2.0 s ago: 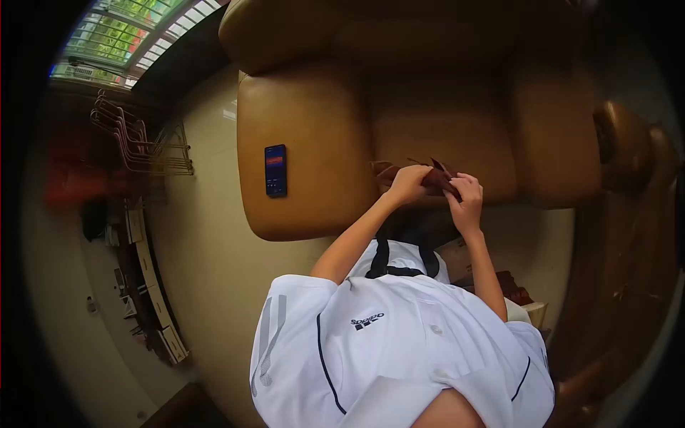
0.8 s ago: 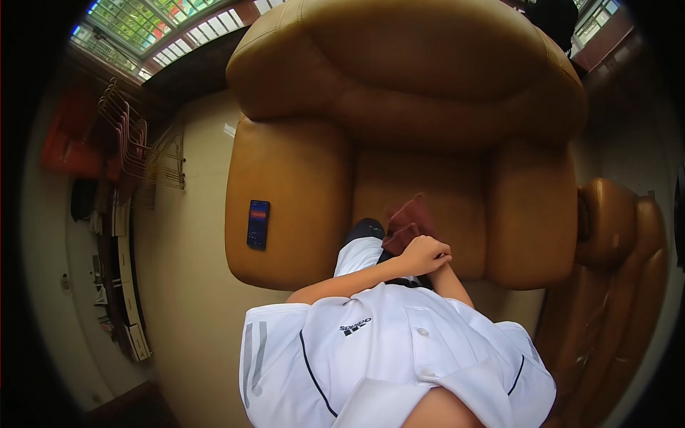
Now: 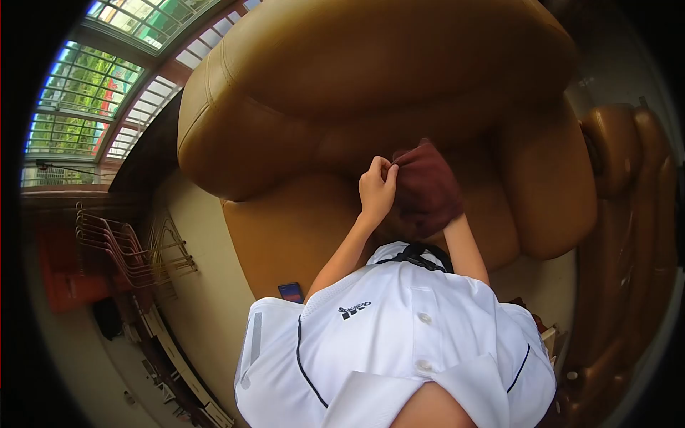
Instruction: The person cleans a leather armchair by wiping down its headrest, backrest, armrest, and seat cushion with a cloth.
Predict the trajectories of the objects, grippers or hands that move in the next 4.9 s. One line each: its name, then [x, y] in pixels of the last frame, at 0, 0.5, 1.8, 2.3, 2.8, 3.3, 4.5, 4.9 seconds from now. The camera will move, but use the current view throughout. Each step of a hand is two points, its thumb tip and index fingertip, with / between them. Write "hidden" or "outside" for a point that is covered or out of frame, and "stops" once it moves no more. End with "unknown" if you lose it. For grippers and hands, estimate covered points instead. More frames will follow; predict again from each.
maroon cloth: [426, 190] [435, 137] [418, 3] [416, 10] [393, 21] [332, 56] [239, 105] [235, 104]
left hand: [397, 166]/[391, 169] [472, 175]/[469, 166] unknown
right hand: [425, 169]/[419, 160] [454, 107]/[443, 93] outside outside [357, 5]/outside [295, 44]/[287, 14] [221, 95]/[217, 67] [220, 92]/[217, 69]

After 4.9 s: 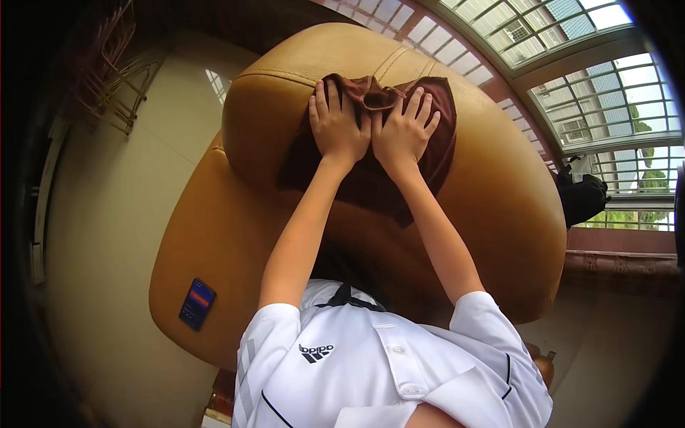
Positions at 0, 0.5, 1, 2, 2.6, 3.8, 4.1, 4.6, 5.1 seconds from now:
maroon cloth: [370, 144] [450, 188] [528, 263] [449, 157] [445, 162] [458, 147] [450, 156] [446, 159] [463, 174]
left hand: [366, 109]/[344, 87] [445, 193]/[426, 174] [525, 266]/[529, 249] [444, 131]/[425, 97] [434, 129]/[418, 101] [470, 147]/[455, 112] [454, 134]/[440, 100] [437, 117]/[426, 90] [466, 165]/[459, 134]
right hand: [377, 112]/[404, 92] [465, 193]/[495, 174] [539, 265]/[553, 264] [459, 129]/[490, 119] [641, 278]/[662, 259] [532, 129]/[531, 124] [546, 140]/[538, 130] [452, 134]/[482, 126] [471, 183]/[495, 165]

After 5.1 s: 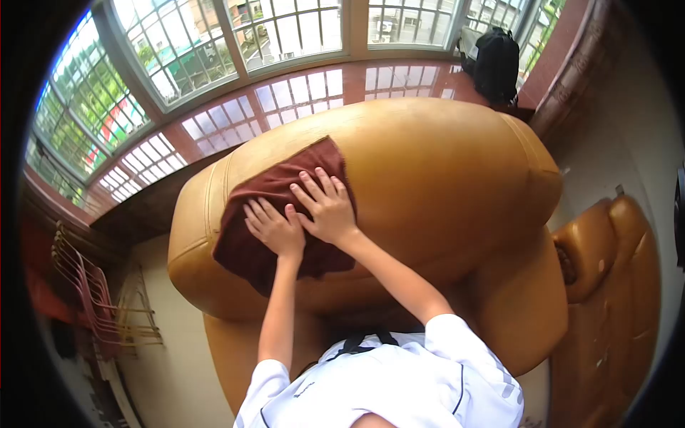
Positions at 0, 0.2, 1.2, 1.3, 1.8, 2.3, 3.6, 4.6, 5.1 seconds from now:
maroon cloth: [287, 216] [364, 197] [517, 154] [506, 156] [259, 170] [241, 180] [482, 135] [340, 157] [335, 159]
left hand: [288, 205]/[260, 197] [368, 184]/[343, 166] [533, 157]/[526, 136] [518, 148]/[509, 128] [251, 151]/[234, 149] [231, 160]/[218, 160] [517, 141]/[503, 121] [280, 424]/[247, 427] [280, 414]/[254, 412]
right hand: [299, 214]/[296, 185] [381, 193]/[388, 164] [523, 167]/[532, 157] [511, 162]/[520, 151] [252, 166]/[256, 144] [231, 173]/[240, 150] [515, 139]/[515, 131] [337, 147]/[328, 128] [340, 150]/[330, 131]

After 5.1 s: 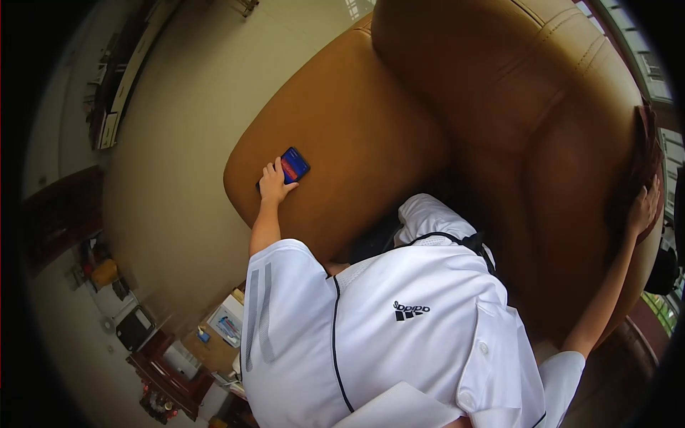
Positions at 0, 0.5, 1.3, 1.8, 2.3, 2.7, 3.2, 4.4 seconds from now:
maroon cloth: [636, 177] [637, 185] [633, 185] [630, 180] [629, 190] [627, 188] [644, 208] [532, 25]
black smartphone: [285, 172] [301, 179] [330, 146] [376, 110] stops
left hand: [296, 185]/[277, 157] [315, 172]/[278, 172] [347, 142]/[310, 116] [395, 114]/[372, 77] [396, 118]/[370, 81] [396, 174]/[385, 138] [628, 321]/[642, 311] outside
right hand: [646, 185]/[656, 174] [648, 192]/[659, 182] [644, 185]/[655, 176] [639, 181]/[652, 173] [640, 185]/[653, 177] [635, 181]/[650, 177] [633, 220]/[651, 218] outside

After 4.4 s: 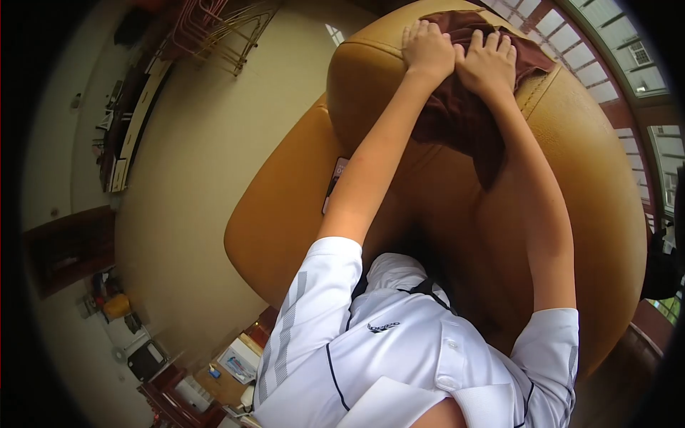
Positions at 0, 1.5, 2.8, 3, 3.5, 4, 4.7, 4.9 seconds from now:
maroon cloth: [466, 86] [612, 334] [634, 225] [596, 124] [480, 32] [468, 58] [615, 307] [615, 304]
left hand: [448, 33]/[435, 28] [605, 349]/[618, 344] [645, 210]/[642, 200] [595, 96]/[591, 88] [457, 7]/[445, 8] [494, 58]/[450, 30] [606, 322]/[626, 311] [605, 318]/[626, 306]
right hand: [459, 45]/[484, 30] [597, 351]/[606, 355] [592, 372]/[591, 371] [594, 360]/[591, 364] [627, 292]/[635, 287] [627, 298]/[633, 291] [613, 354]/[627, 348] [621, 310]/[635, 304]

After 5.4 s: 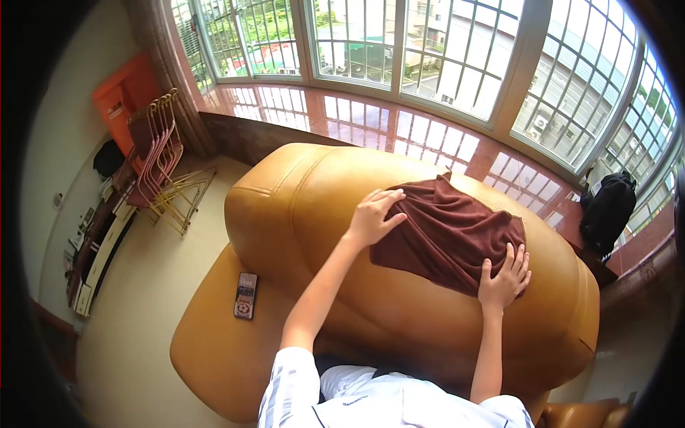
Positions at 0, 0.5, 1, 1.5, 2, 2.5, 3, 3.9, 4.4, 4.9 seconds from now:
maroon cloth: [447, 233] [441, 237] [431, 243] [450, 247] [447, 250] [309, 203] [278, 197] [330, 208] [527, 274] [520, 269]
left hand: [404, 216]/[403, 193] [400, 222]/[399, 190] [416, 262]/[414, 228] [449, 210]/[434, 179] [438, 227]/[424, 200] [289, 183]/[286, 171] [253, 178]/[253, 170] [318, 190]/[305, 175] [545, 243]/[542, 219] [540, 268]/[537, 235]
right hand: [489, 261]/[511, 246] [491, 267]/[510, 251] [457, 245]/[481, 227] [463, 230]/[487, 213] [447, 236]/[469, 218] [289, 184]/[304, 168] [263, 180]/[277, 163] [340, 198]/[356, 177] [557, 271]/[569, 266] [548, 266]/[562, 260]

